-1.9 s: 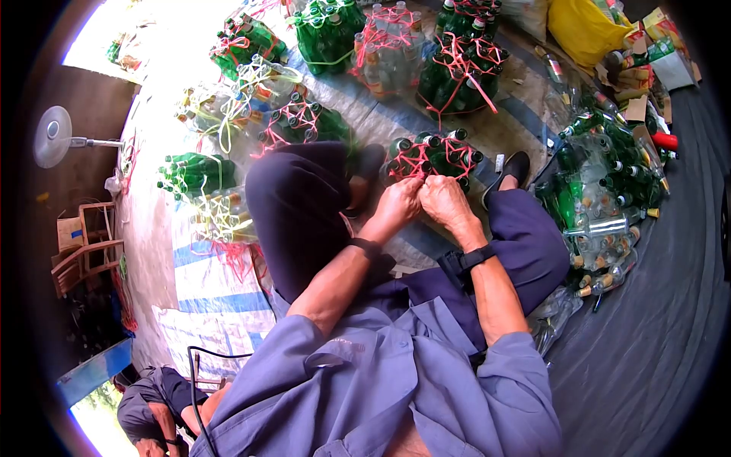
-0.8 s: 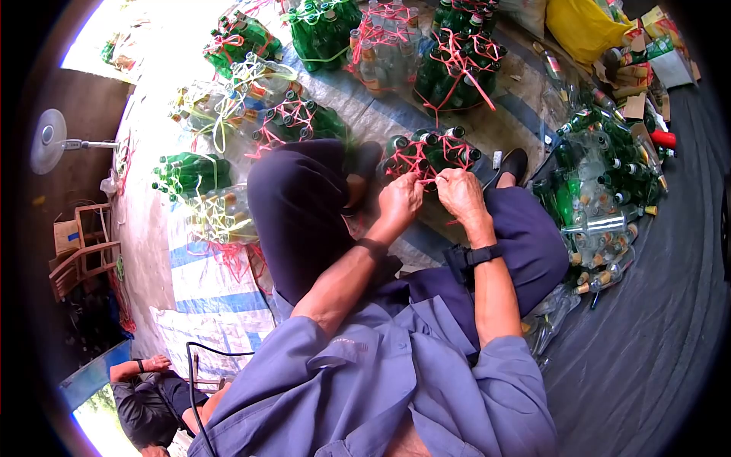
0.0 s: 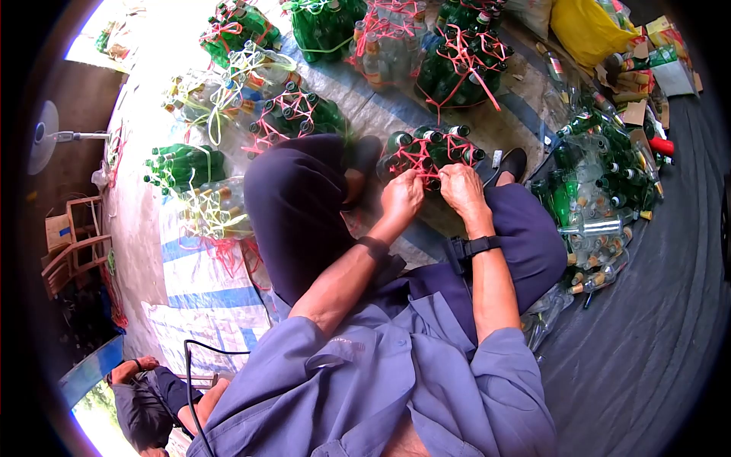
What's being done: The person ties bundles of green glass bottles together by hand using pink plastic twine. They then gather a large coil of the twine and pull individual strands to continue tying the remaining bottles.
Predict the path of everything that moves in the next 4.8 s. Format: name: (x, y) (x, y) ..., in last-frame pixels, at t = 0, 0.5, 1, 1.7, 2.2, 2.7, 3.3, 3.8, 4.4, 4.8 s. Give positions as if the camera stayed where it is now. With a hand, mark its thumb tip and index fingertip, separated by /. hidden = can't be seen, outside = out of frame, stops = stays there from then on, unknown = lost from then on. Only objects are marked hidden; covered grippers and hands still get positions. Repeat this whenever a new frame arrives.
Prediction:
right hand: (443, 170)/(442, 171) (447, 177)/(450, 176) (441, 170)/(443, 167) (436, 168)/(436, 165) (433, 168)/(433, 166) (434, 170)/(436, 171) (424, 172)/(425, 178) (424, 174)/(426, 179) (425, 176)/(433, 177) (426, 175)/(432, 176)

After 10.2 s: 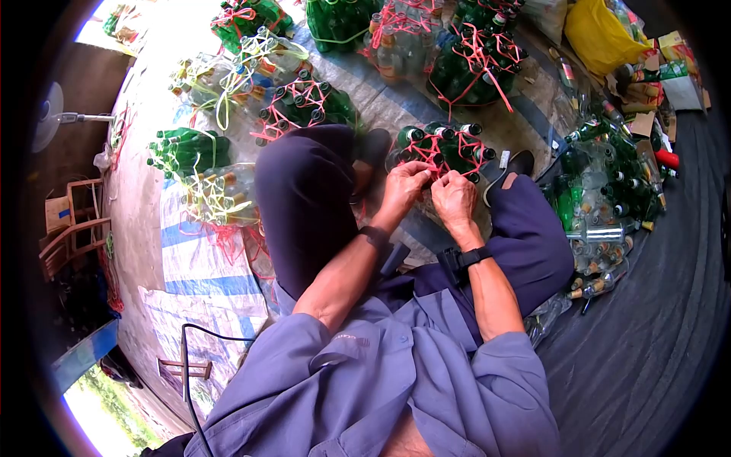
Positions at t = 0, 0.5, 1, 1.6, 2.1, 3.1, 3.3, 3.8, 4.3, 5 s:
right hand: (439, 176)/(445, 180) (436, 198)/(441, 201) (435, 206)/(439, 207) (434, 206)/(437, 207) (436, 212)/(438, 209) (456, 167)/(460, 171) (452, 164)/(458, 169) (455, 164)/(454, 166) (441, 167)/(442, 168) (438, 177)/(442, 181)

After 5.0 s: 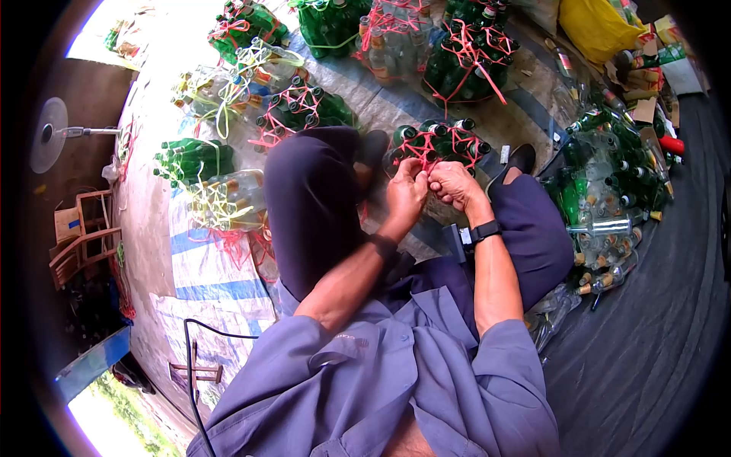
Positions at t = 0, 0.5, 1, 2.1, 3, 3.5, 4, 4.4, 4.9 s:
left hand: (423, 170)/(418, 159) (423, 168)/(420, 158) (422, 169)/(421, 161) (425, 171)/(425, 161) (414, 166)/(414, 164) (420, 168)/(420, 164) (418, 166)/(417, 163) (413, 167)/(409, 169) (409, 179)/(404, 179)
right hand: (431, 173)/(435, 177) (432, 173)/(435, 181) (447, 164)/(443, 170) (436, 188)/(446, 196) (434, 189)/(444, 199) (440, 197)/(445, 203) stops

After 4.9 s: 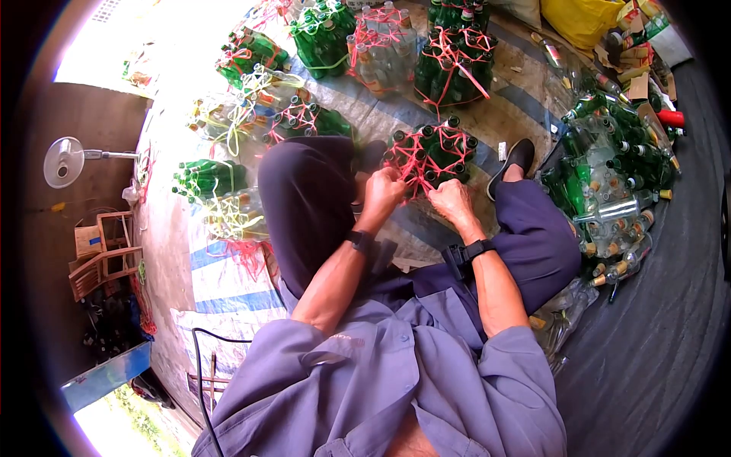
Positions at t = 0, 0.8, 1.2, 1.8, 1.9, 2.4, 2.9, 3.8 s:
left hand: (401, 179)/(397, 180) (413, 180)/(411, 176) (405, 191)/(403, 187) (398, 184)/(398, 179) (397, 184)/(397, 180) (399, 184)/(401, 183) (404, 174)/(410, 172) (390, 157)/(394, 153)
right hand: (432, 189)/(438, 196) (434, 188)/(439, 195) (432, 188)/(439, 194) (422, 189)/(427, 197) (421, 191)/(428, 198) (422, 202)/(429, 205) (428, 196)/(435, 203) (432, 175)/(428, 176)

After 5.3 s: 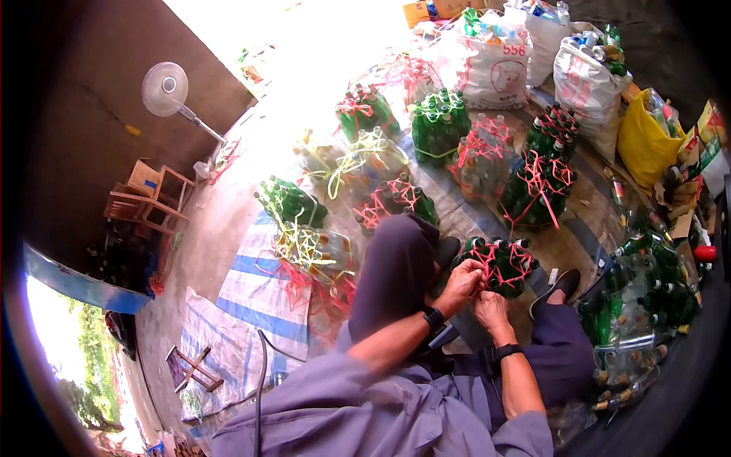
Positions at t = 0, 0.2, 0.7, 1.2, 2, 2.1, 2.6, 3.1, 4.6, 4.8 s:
bundle of green glass bottles tied with pink twine: (498, 264) (499, 265) (500, 272) (499, 271) (502, 276) (502, 276) (502, 276) (502, 276) (520, 251) (522, 250)
left hand: (481, 267)/(484, 265) (483, 270)/(486, 265) (475, 263)/(478, 260) (424, 228)/(431, 226) (371, 255)/(374, 258) (372, 267)/(374, 270) (366, 332)/(370, 330) (370, 322)/(371, 324) (503, 267)/(521, 241) (504, 271)/(522, 246)
right hand: (476, 293)/(478, 298) (475, 292)/(477, 298) (476, 295)/(479, 296) (485, 294)/(488, 295) (541, 286)/(551, 287) (530, 281)/(537, 281) (535, 288)/(544, 290) stops

